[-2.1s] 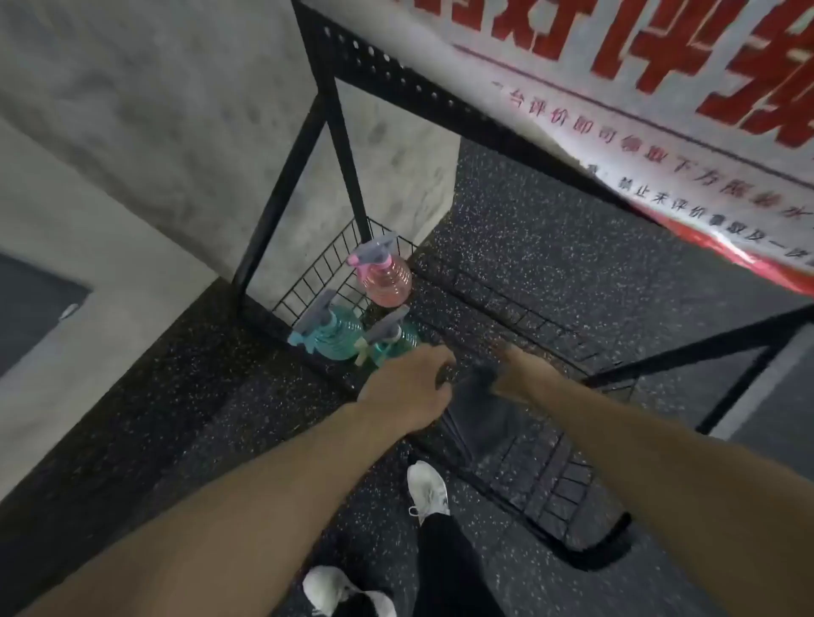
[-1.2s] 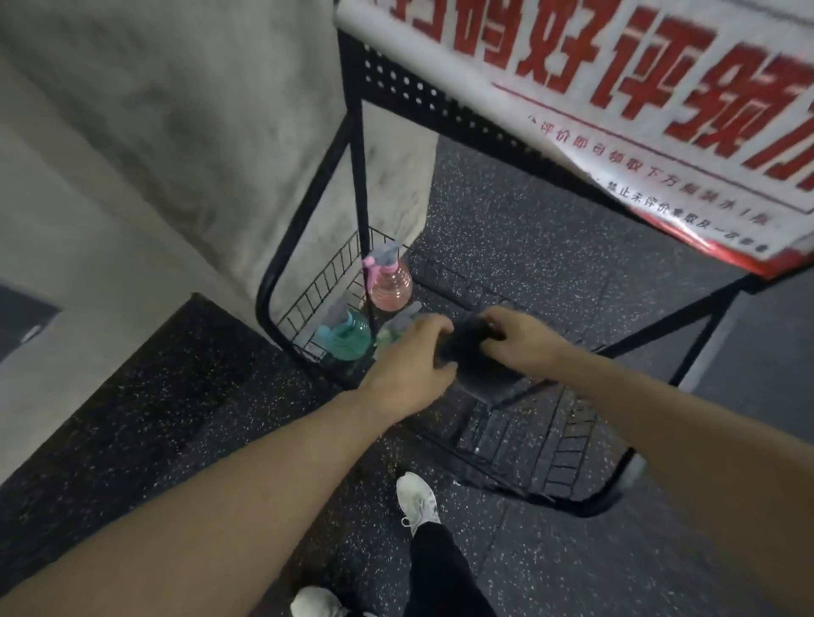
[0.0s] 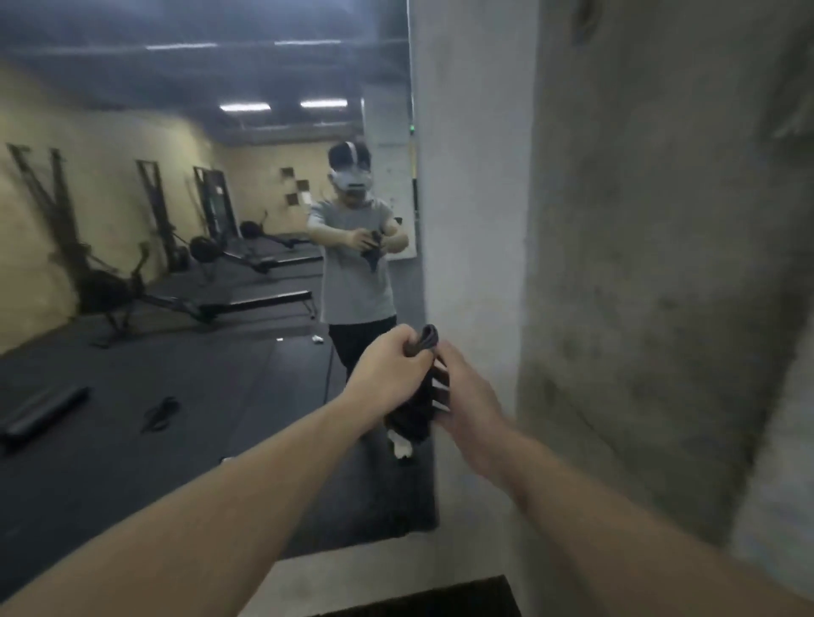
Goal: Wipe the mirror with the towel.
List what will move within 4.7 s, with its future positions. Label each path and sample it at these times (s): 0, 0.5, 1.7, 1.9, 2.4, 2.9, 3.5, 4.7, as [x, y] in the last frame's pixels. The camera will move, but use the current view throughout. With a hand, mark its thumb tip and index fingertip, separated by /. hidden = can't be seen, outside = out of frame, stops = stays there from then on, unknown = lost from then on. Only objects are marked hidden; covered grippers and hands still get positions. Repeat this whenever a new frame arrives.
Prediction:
dark gray folded towel: [417, 394] [378, 275] [374, 3] outside outside outside outside [356, 15]
left hand: [428, 353]/[415, 362] [382, 229]/[382, 235] [300, 61]/[296, 27] [289, 42]/[276, 1] [275, 16]/outside [264, 8]/outside [243, 12]/outside [254, 46]/[245, 16]
right hand: [432, 346]/[410, 357] [392, 249]/[372, 253] [333, 17]/outside outside outside outside outside [333, 25]/outside

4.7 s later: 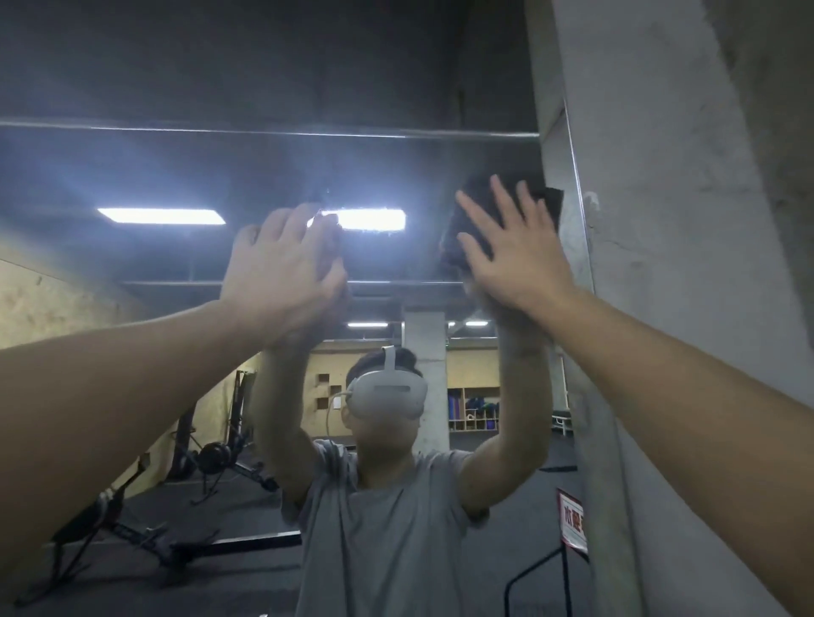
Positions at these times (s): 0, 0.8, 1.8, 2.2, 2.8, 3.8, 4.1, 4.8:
dark gray folded towel: [505, 224] [263, 237] [412, 148] [517, 138] [256, 152] [233, 257] [405, 271] [550, 290]
left hand: [333, 259]/[328, 222] [205, 275]/[193, 255] [267, 240]/[277, 207] [293, 232]/[300, 211] [201, 244]/[208, 223] [146, 310]/[142, 275] [241, 316]/[238, 291] [318, 344]/[317, 314]
right hand: [465, 236]/[462, 193] [216, 278]/[207, 229] [370, 151]/[379, 112] [472, 126]/[494, 97] [210, 166]/[206, 128] [176, 280]/[178, 234] [368, 285]/[370, 237] [513, 301]/[526, 257]

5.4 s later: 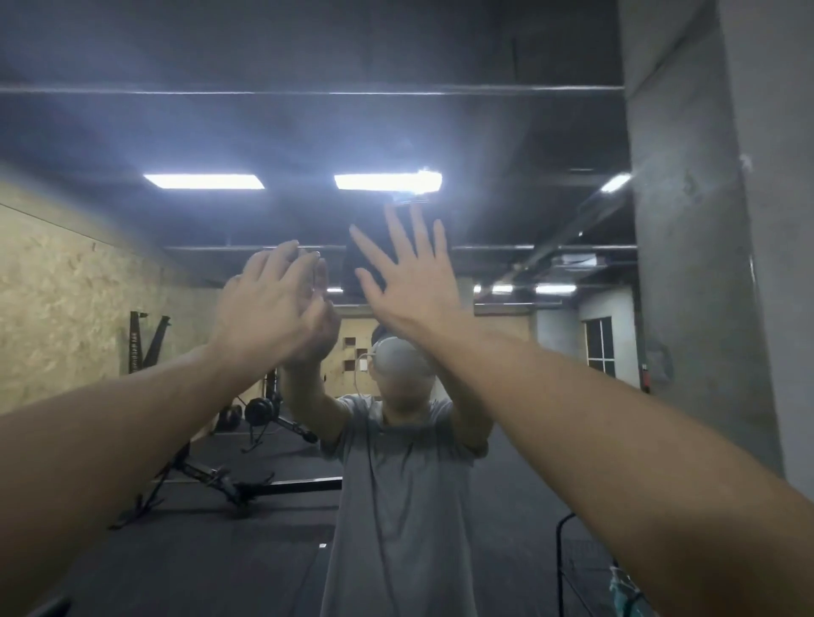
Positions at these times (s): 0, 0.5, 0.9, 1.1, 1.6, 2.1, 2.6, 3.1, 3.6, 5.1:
dark gray folded towel: [397, 249] [625, 289] [671, 308] [527, 293] [519, 322] [717, 329] [473, 356] [725, 355] [543, 333] [457, 362]
left hand: [316, 294]/[311, 261] [420, 307]/[423, 278] [438, 339]/[439, 296] [387, 344]/[373, 293] [360, 351]/[331, 302] [415, 361]/[401, 314] [408, 362]/[408, 321] [459, 375]/[452, 335] [419, 446]/[431, 402] [381, 493]/[415, 464]
right hand: [361, 268]/[359, 223] [591, 306]/[595, 264] [636, 308]/[650, 273] [494, 303]/[499, 259] [488, 346]/[477, 304] [686, 322]/[708, 291] [439, 385]/[427, 342] [694, 356]/[705, 319] [508, 348]/[504, 304] [434, 391]/[418, 352]

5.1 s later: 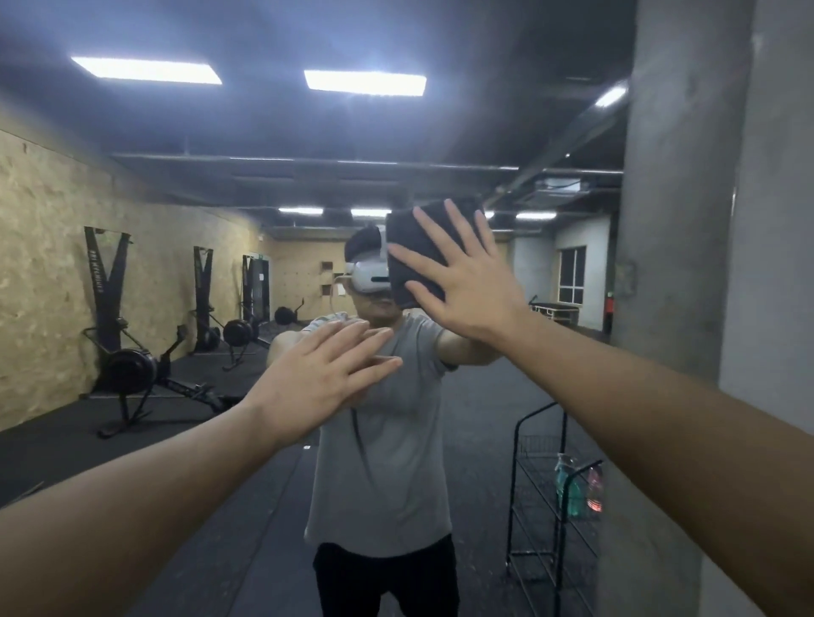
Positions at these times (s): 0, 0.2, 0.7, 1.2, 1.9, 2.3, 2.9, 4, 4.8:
dark gray folded towel: [436, 252] [560, 254] [674, 273] [353, 277] [654, 308] [638, 296] [376, 362] [652, 333] [555, 334]
left hand: [360, 376]/[392, 349] [417, 372]/[448, 351] [466, 368]/[479, 346] [310, 403]/[331, 368] [496, 397]/[509, 383] [470, 395]/[485, 381] [297, 417]/[299, 368] [439, 410]/[448, 372] [439, 421]/[454, 385]
right hand: [413, 280]/[397, 242] [531, 274]/[528, 231] [645, 266]/[667, 238] [321, 306]/[309, 263] [626, 319]/[637, 279] [607, 300]/[631, 265] [358, 401]/[334, 363] [623, 347]/[635, 307] [522, 359]/[515, 316]

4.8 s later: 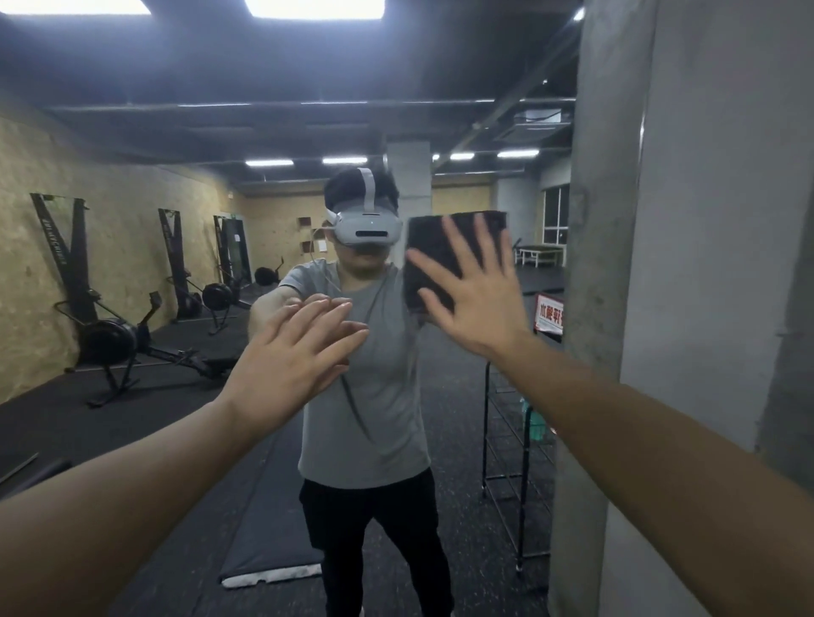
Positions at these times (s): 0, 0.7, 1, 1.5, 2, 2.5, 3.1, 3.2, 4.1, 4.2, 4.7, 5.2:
dark gray folded towel: [455, 261] [565, 325] [391, 330] [235, 361] [539, 337] [564, 348] [216, 395] [212, 399] [590, 386] [590, 391] [355, 437] [232, 469]
left hand: [341, 357]/[354, 321] [396, 398]/[410, 367] [264, 414]/[274, 374] [180, 431]/[179, 394] [363, 399]/[368, 365] [347, 412]/[353, 378] [126, 474]/[125, 432] [131, 479]/[131, 437] [417, 453]/[425, 426] [413, 459]/[420, 432] [226, 490]/[225, 453] [183, 542]/[178, 501]
right hand: [423, 289]/[415, 245] [534, 334]/[547, 296] [356, 348]/[352, 308] [219, 393]/[197, 358] [505, 357]/[507, 317] [533, 353]/[560, 317] [184, 429]/[171, 387] [183, 435]/[165, 394] [569, 399]/[581, 362] [567, 398]/[586, 364] [323, 454]/[330, 412] [216, 508]/[190, 475]

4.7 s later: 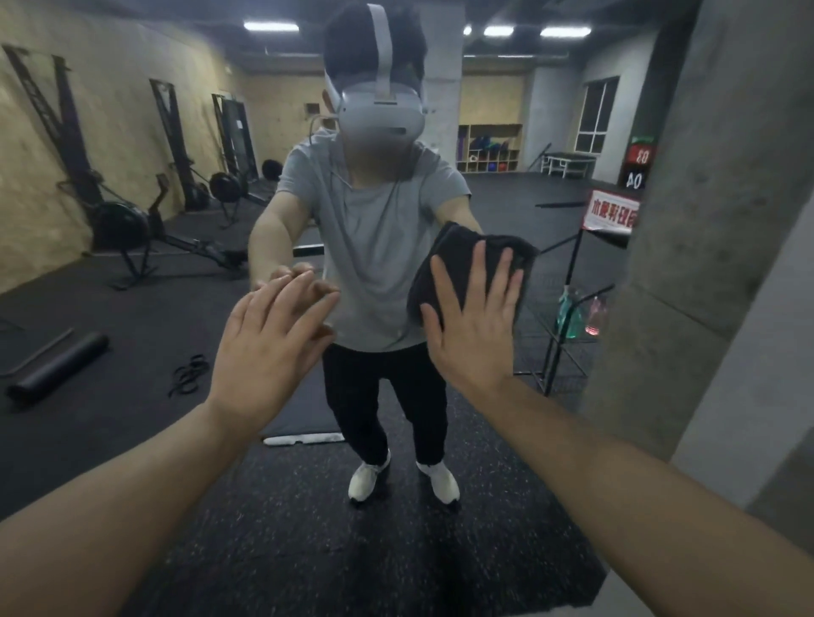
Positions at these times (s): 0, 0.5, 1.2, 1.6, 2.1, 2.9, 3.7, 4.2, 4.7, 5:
dark gray folded towel: [471, 280] [328, 307] [663, 310] [664, 377] [682, 347] [376, 391] [358, 441] [615, 365] [532, 382] [682, 365]
left hand: [325, 326]/[322, 286] [282, 375]/[273, 334] [499, 359]/[505, 335] [521, 376]/[526, 356] [522, 372]/[521, 352] [301, 405]/[283, 368] [297, 459]/[287, 427] [428, 405]/[428, 377] [454, 403]/[457, 375] [491, 418]/[501, 388]
right hand: [430, 298]/[442, 250] [313, 345]/[285, 308] [627, 327]/[635, 285] [634, 384]/[658, 349] [649, 353]/[683, 319] [368, 422]/[340, 397] [357, 467]/[324, 447] [585, 375]/[613, 338] [505, 400]/[502, 367] [648, 364]/[678, 333]

